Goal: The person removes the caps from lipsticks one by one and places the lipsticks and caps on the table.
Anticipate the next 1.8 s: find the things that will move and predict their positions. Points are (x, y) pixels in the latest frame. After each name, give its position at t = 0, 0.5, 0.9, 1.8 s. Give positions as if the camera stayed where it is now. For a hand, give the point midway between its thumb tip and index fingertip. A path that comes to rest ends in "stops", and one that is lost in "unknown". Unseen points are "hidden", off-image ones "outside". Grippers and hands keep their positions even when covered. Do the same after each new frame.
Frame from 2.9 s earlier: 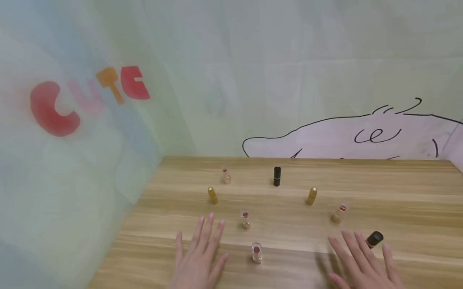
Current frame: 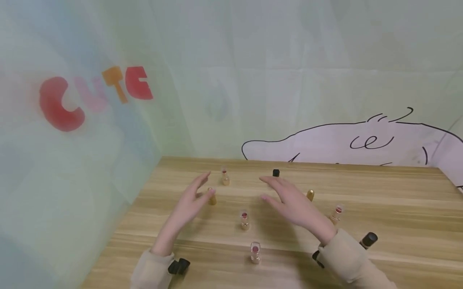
left hand: (204, 179) (202, 174) (200, 170) (212, 174)
right hand: (252, 186) (243, 175) (236, 170) (217, 165)

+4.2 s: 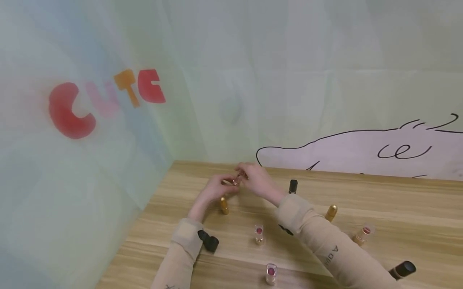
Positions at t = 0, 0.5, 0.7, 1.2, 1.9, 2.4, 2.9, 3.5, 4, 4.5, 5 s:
rose-gold lipstick: (235, 181) (232, 177) (232, 177) (226, 178) (224, 178) (221, 178) (225, 178) (226, 181) (228, 184) stops
clear lipstick cap: (239, 177) (239, 172) (238, 172) (243, 170) (250, 170) (253, 174) (252, 177) (250, 182) (250, 186) stops
left hand: (230, 184) (223, 179) (222, 179) (215, 179) (214, 179) (215, 179) (218, 181) (220, 183) (221, 188) stops
right hand: (230, 173) (232, 171) (233, 172) (238, 168) (242, 168) (242, 172) (241, 175) (240, 180) (241, 183) stops

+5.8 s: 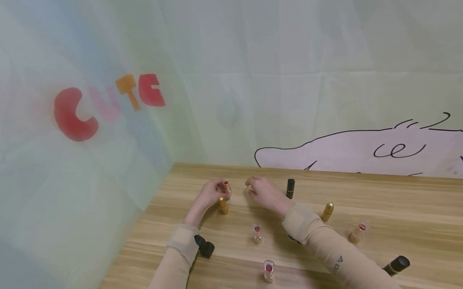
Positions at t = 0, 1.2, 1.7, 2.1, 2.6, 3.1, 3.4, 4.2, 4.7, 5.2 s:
gold lipstick cap: (223, 202) (223, 202) (223, 202) (223, 202) (223, 202) (223, 200) (223, 200) (228, 201) (235, 201) (237, 199)
left hand: (221, 192) (215, 190) (210, 191) (209, 196) (213, 204) (216, 210) (216, 209) (220, 210) (223, 208) (224, 207)
right hand: (238, 188) (235, 184) (230, 184) (224, 187) (217, 191) (210, 198) (208, 203) (216, 202) (225, 200) (229, 199)

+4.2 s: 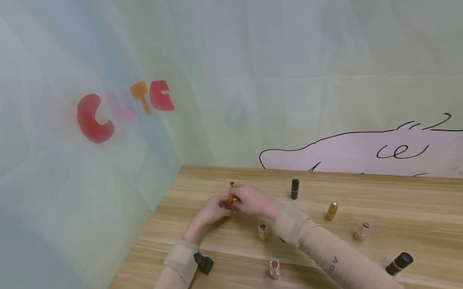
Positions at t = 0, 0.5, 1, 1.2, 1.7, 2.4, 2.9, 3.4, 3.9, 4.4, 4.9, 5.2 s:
gold lipstick cap: (234, 201) (241, 201) (243, 200) (244, 199) (246, 197) (254, 197) (257, 201) (258, 204) stops
right hand: (223, 201) (231, 199) (236, 198) (236, 198) (238, 196) (245, 195) (246, 198) (246, 201) (245, 205) stops

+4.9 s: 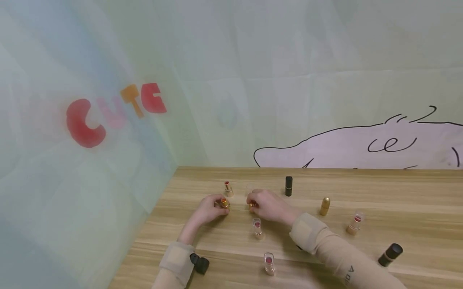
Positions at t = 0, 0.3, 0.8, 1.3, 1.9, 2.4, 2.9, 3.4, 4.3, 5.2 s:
rose-gold lipstick: (258, 230) (258, 230) (258, 230) (258, 230) (258, 230) (258, 230) (258, 230) (257, 230) (254, 226) (249, 225)
left hand: (219, 208) (219, 208) (219, 208) (214, 208) (209, 213) (226, 222) (243, 227) (250, 232) (251, 230) (241, 228)
right hand: (241, 206) (240, 206) (240, 207) (240, 205) (242, 200) (248, 200) (247, 212) (242, 221) (241, 223) (244, 219)

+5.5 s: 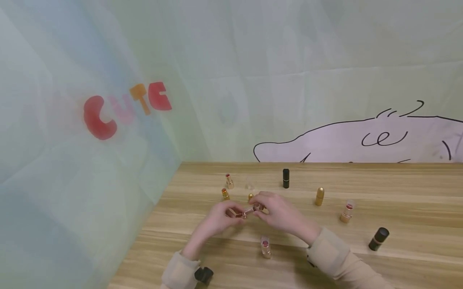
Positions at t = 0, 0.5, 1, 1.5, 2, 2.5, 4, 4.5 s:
rose-gold lipstick: (245, 214) (243, 215) (243, 214) (242, 215) (242, 216) (241, 216) (225, 213) (223, 213)
left hand: (236, 215) (234, 216) (233, 216) (233, 217) (233, 217) (231, 218) (220, 216) (219, 216)

